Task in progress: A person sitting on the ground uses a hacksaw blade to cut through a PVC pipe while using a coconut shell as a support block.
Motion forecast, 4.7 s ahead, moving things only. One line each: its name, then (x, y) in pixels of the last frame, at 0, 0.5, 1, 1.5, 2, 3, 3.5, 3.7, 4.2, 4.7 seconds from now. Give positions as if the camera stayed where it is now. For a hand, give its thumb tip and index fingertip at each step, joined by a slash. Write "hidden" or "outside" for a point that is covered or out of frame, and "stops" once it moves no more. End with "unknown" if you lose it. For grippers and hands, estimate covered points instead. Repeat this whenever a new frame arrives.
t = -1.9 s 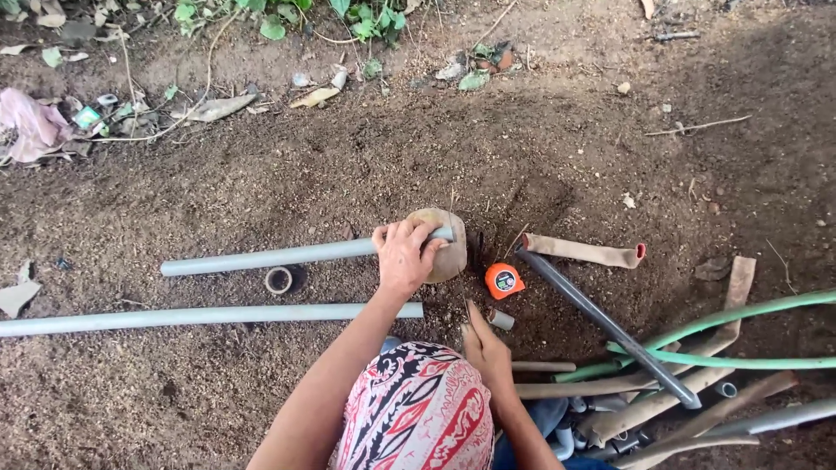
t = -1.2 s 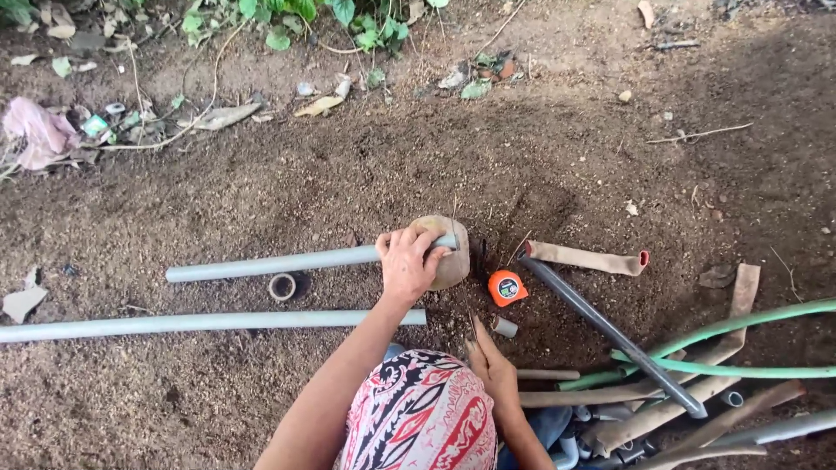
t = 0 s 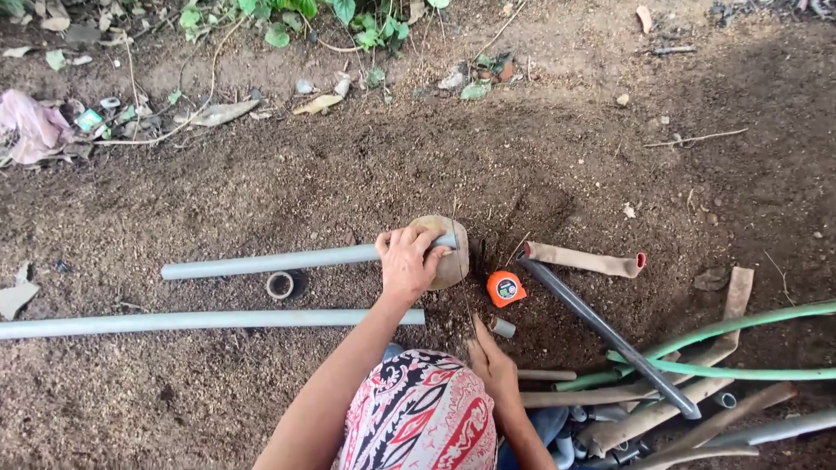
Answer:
short grey PVC pipe: (311, 258) (310, 261) (310, 258) (309, 258) (309, 261) (311, 263) (305, 257) (288, 240) (312, 262) (313, 258)
thin hacksaw blade: (464, 275) (460, 260) (464, 246) (459, 258) (462, 270) (459, 260) (462, 258) (456, 253) (465, 252) (469, 267)
left hand: (445, 246)/(438, 230) (445, 247)/(437, 230) (447, 248)/(441, 229) (447, 249)/(439, 231) (444, 249)/(437, 232) (445, 249)/(438, 231) (443, 243)/(436, 226) (437, 229)/(429, 213) (446, 250)/(440, 233) (448, 246)/(442, 228)
right hand: (470, 345)/(476, 314) (466, 328)/(469, 300) (463, 306)/(467, 282) (463, 319)/(469, 293) (465, 342)/(470, 310) (467, 328)/(471, 298) (467, 328)/(472, 298) (463, 323)/(466, 295) (468, 313)/(472, 288) (471, 333)/(476, 305)

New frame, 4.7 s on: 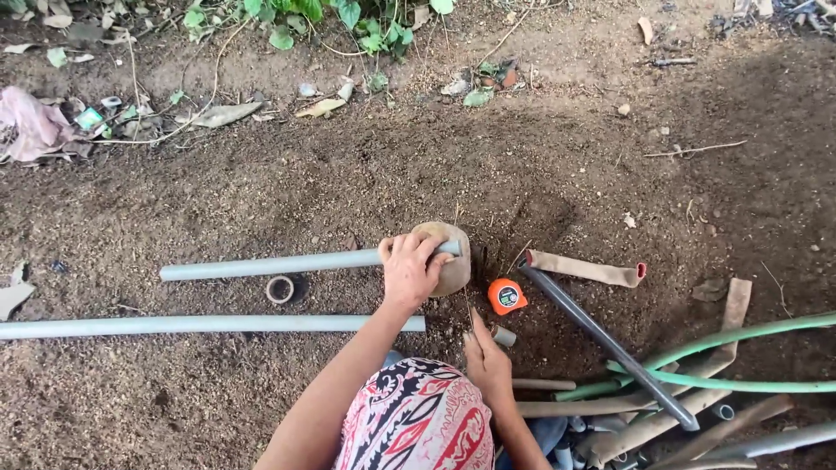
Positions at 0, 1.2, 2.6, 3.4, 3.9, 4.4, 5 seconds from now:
short grey PVC pipe: (311, 262) (313, 261) (314, 259) (313, 260) (313, 261) (313, 253) (328, 260)
thin hacksaw blade: (466, 274) (471, 273) (469, 270) (469, 267) (470, 269) (470, 275) (488, 278)
right hand: (468, 340)/(472, 312) (473, 333)/(477, 305) (473, 332)/(478, 305) (473, 328)/(478, 302) (473, 338)/(479, 308) (472, 334)/(478, 306) (502, 323)/(490, 314)

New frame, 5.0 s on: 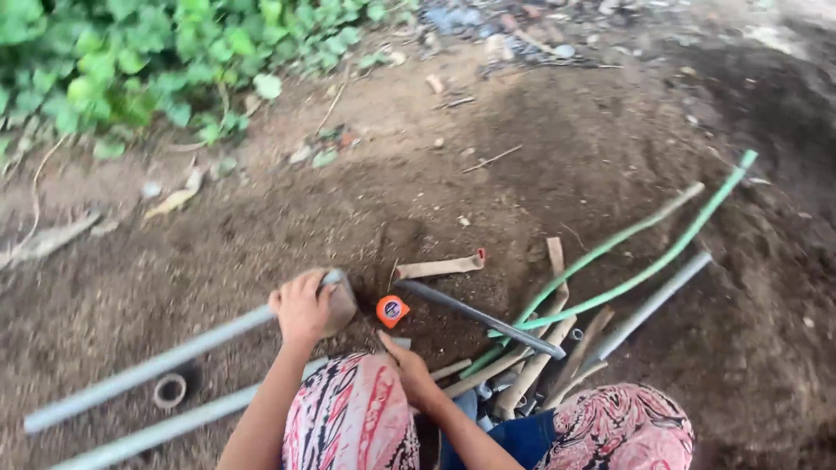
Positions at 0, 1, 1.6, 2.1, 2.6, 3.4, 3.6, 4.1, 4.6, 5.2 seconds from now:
short grey PVC pipe: (189, 349) (187, 327) (173, 352) (185, 355) (183, 350) (184, 349) (186, 353) (181, 356) (183, 347) (181, 354)
thin hacksaw blade: (363, 311) hidden (345, 312) (341, 307) (338, 301) (340, 307) (341, 309) (340, 314) (337, 301) (341, 312)
left hand: (330, 287)/(322, 271) (327, 278)/(328, 261) (316, 293)/(311, 275) (325, 300)/(319, 283) (324, 298)/(316, 278) (326, 299)/(316, 281) (327, 302)/(317, 283) (326, 304)/(318, 285) (327, 302)/(319, 282) (321, 298)/(312, 281)
right hand: (386, 348)/(376, 343) (375, 369)/(372, 341) (364, 367)/(358, 343) (361, 359)/(357, 334) (358, 354)/(354, 330) (364, 366)/(357, 340) (363, 369)/(357, 342) (355, 365)/(351, 339) (352, 352)/(348, 327) (363, 367)/(356, 341)

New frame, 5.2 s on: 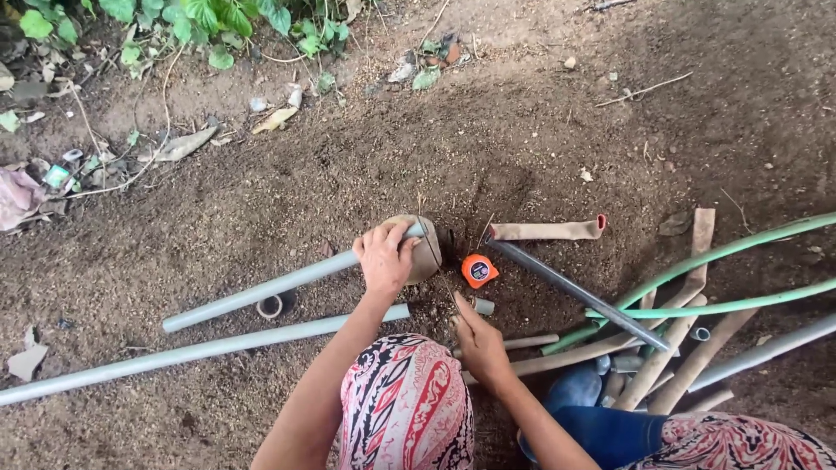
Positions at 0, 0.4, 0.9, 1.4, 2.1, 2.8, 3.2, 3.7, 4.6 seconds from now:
thin hacksaw blade: (438, 261) (431, 253) (433, 254) (433, 252) (435, 258) (430, 244) (430, 244) (435, 256) (439, 258)
left hand: (418, 239)/(410, 221) (419, 241)/(410, 221) (420, 241)/(412, 222) (419, 243)/(412, 221) (370, 256)/(366, 248) (367, 247)/(368, 244) (365, 245)/(366, 241) (365, 244)/(366, 240) (372, 252)/(369, 243)
right hand: (456, 321)/(451, 293) (452, 309)/(448, 282) (449, 315)/(446, 288) (449, 308)/(447, 281) (449, 311)/(446, 284) (441, 291)/(440, 266) (445, 295)/(442, 270) (452, 314)/(447, 286) (458, 305)/(453, 279)

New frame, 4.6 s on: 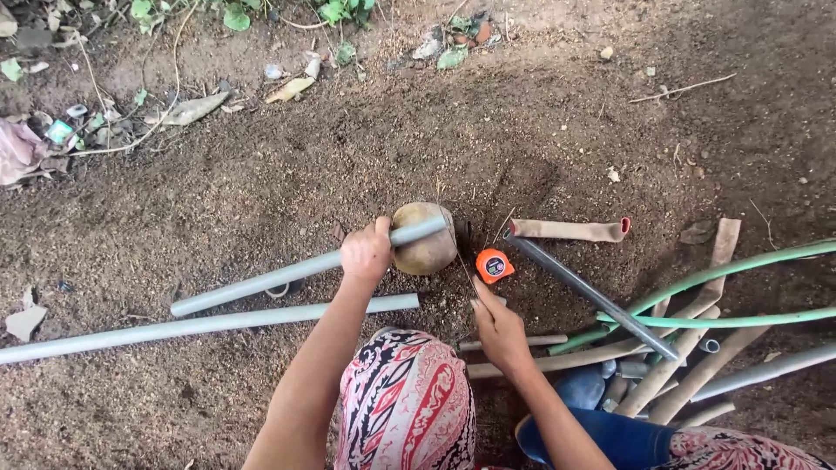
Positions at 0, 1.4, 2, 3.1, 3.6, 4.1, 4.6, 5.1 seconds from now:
thin hacksaw blade: (457, 252) (455, 249) (457, 257) (453, 235) (457, 246) (460, 256) (458, 245) (453, 235)
right hand: (474, 303)/(470, 275) (474, 314)/(474, 285) (478, 331)/(479, 301) (463, 282)/(462, 255) (469, 302)/(469, 275) (476, 313)/(473, 285) (471, 295)/(467, 268) (468, 287)/(467, 261)

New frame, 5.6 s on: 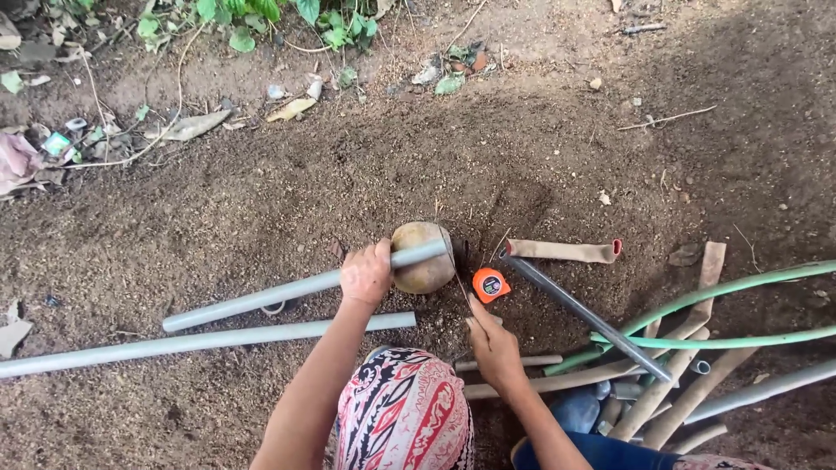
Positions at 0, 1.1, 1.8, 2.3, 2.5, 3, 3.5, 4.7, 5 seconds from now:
thin hacksaw blade: (455, 266) (454, 269) (455, 279) (464, 293) (467, 292) (463, 275) (463, 274) stops
right hand: (471, 324)/(468, 297) (472, 335)/(473, 307) (482, 359)/(482, 327) (482, 364)/(483, 330) (480, 352)/(481, 322) (472, 325)/(473, 297) (471, 321)/(471, 293) (471, 322)/(472, 294) (469, 315)/(469, 289)

